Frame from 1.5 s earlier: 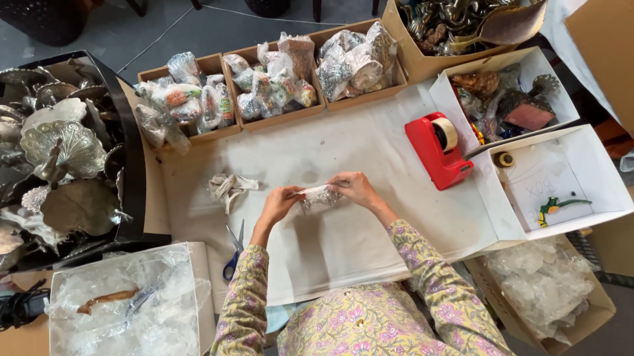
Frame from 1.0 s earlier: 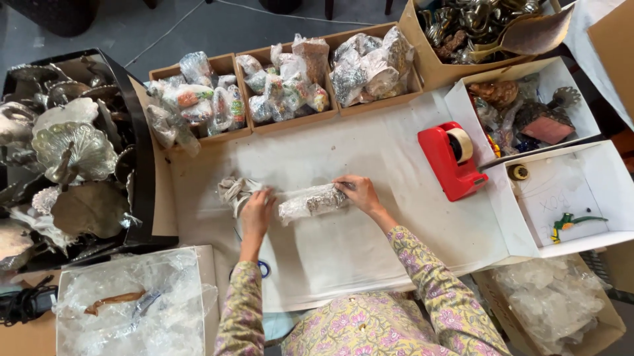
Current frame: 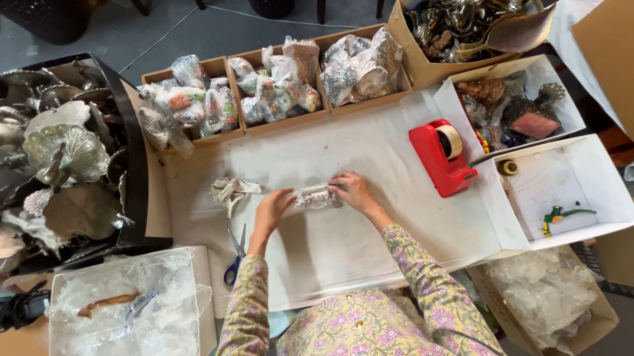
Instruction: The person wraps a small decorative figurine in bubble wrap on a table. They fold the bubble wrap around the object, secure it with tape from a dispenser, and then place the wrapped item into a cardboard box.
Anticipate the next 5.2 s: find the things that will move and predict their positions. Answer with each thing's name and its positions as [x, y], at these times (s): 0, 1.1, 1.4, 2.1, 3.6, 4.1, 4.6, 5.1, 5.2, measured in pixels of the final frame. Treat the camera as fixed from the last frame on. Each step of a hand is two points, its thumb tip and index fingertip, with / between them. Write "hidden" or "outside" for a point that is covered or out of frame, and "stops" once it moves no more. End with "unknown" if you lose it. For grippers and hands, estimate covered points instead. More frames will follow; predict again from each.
small figurine in bubble wrap: [316, 197] [311, 199] [318, 201] [322, 206] [328, 207] [343, 202] [327, 201] [331, 206] [332, 206]
left hand: [294, 198]/[291, 190] [300, 194]/[295, 195] [301, 192]/[302, 191] [307, 192]/[308, 189] [332, 219]/[315, 203] [349, 227]/[313, 194] [327, 211]/[315, 201] [329, 219]/[322, 203] [331, 226]/[321, 205]
right hand: [329, 188]/[330, 183] [331, 190]/[331, 179] [338, 196]/[336, 188] [346, 207]/[340, 199] [347, 214]/[353, 189] [340, 211]/[331, 205] [328, 233]/[340, 199] [336, 226]/[336, 209] [337, 226]/[336, 209]

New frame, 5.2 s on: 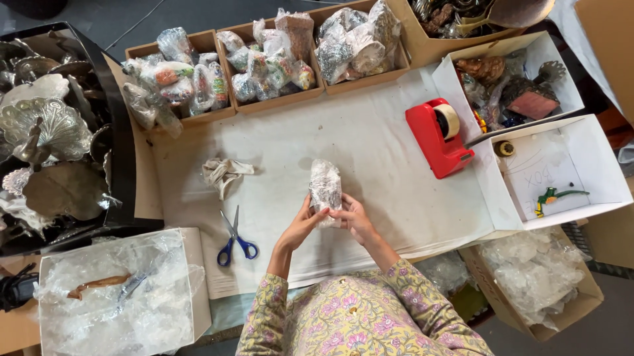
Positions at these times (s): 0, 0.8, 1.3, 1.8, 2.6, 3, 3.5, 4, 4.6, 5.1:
small figurine in bubble wrap: [326, 190] [329, 186] [329, 184] [323, 176] [323, 175] [324, 175] [321, 175] [321, 176] [324, 176] [327, 171]
left hand: [325, 210]/[315, 188] [330, 207]/[328, 192] [331, 206]/[329, 193] [328, 191]/[322, 180] [326, 192]/[319, 178] [327, 190]/[320, 178] [325, 190]/[318, 178] [324, 191]/[318, 179] [327, 193]/[320, 178] [329, 188]/[326, 173]
right hand: [331, 210]/[330, 193] [336, 201]/[337, 187] [346, 192]/[355, 174] [465, 153]/[477, 146] [462, 146]/[467, 146] [469, 139]/[468, 138] [471, 159]/[484, 152] [463, 166]/[474, 166] [392, 185]/[396, 177] [335, 183]/[327, 173]

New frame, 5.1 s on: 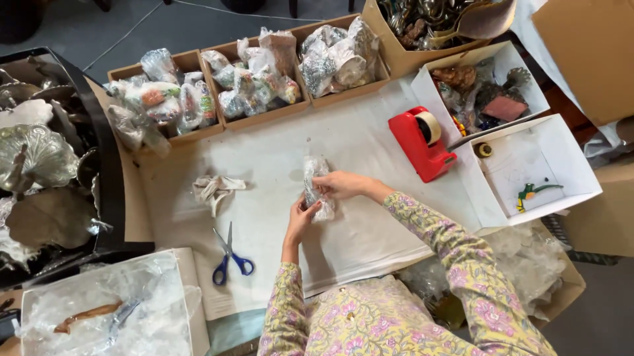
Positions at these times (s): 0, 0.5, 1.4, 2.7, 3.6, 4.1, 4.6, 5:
small figurine in bubble wrap: [317, 186] [319, 186] [316, 190] [317, 193] [312, 189] [312, 192] [319, 196] [310, 202]
left hand: [320, 203]/[315, 187] [319, 199]/[318, 189] [318, 207]/[314, 189] [316, 208]/[311, 189] [314, 206]/[309, 190] [312, 208]/[308, 192] [311, 220]/[296, 200] [299, 221]/[286, 204]
right hand: [326, 197]/[318, 188] [323, 201]/[318, 194] [322, 202]/[322, 188] [323, 204]/[318, 193] [321, 201]/[318, 190] [320, 198]/[318, 192] [322, 207]/[320, 196] [317, 216]/[315, 202]

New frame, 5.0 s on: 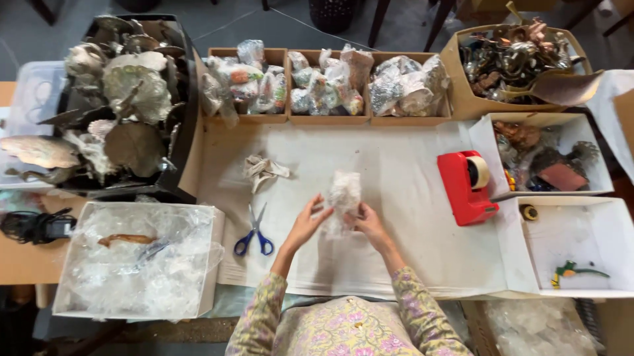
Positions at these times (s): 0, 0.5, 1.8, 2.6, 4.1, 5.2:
left hand: [329, 214]/[322, 197] [350, 196]/[352, 196] [339, 204]/[344, 186] [348, 210]/[344, 190] [345, 188]/[342, 170] [345, 201]/[342, 181]
right hand: [346, 216]/[347, 204] [348, 214]/[349, 202] [350, 199]/[348, 189] [352, 200]/[350, 199] [351, 192]/[353, 184] [346, 194]/[350, 188]

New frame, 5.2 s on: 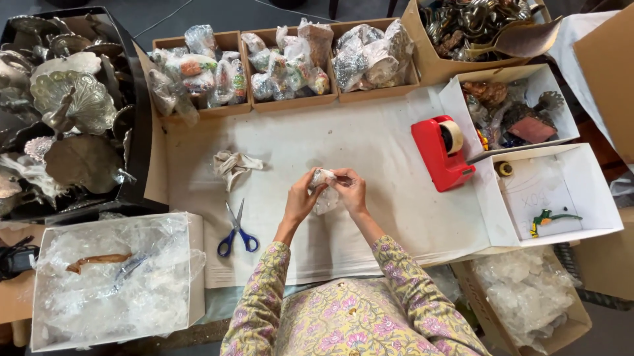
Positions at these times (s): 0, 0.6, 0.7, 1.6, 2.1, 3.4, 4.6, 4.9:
small figurine in bubble wrap: [324, 189] [329, 188] [335, 186] [336, 194] [344, 187] [339, 175] [333, 178] [323, 177]
left hand: [327, 187]/[321, 167] [329, 179]/[328, 165] [333, 181]/[333, 169] [335, 191]/[337, 180] [340, 186]/[339, 174] [331, 175]/[330, 173] [325, 177]/[325, 175] [324, 177]/[324, 177]
right hand: [329, 179]/[332, 172] [335, 181]/[338, 175] [337, 180]/[340, 174] [470, 170]/[473, 166] [470, 164]/[475, 163] [482, 172]/[494, 172] [358, 182]/[363, 179] [328, 178]/[330, 171]

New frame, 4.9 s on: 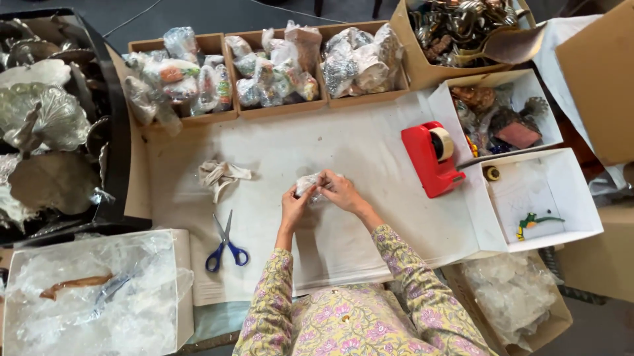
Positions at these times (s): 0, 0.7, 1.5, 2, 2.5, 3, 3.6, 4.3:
left hand: [313, 187]/[312, 186] [310, 185]/[312, 185] [309, 185]/[313, 187] [309, 184]/[311, 185] [308, 186]/[312, 187] [308, 184]/[311, 188] [319, 188]/[314, 175] [326, 202]/[318, 182]
right hand: [318, 189]/[320, 182] [321, 185]/[324, 179] [312, 188]/[324, 181] [328, 177]/[338, 174] [310, 213]/[320, 185] [375, 205]/[381, 190] [359, 217]/[368, 200] [344, 190]/[343, 182]

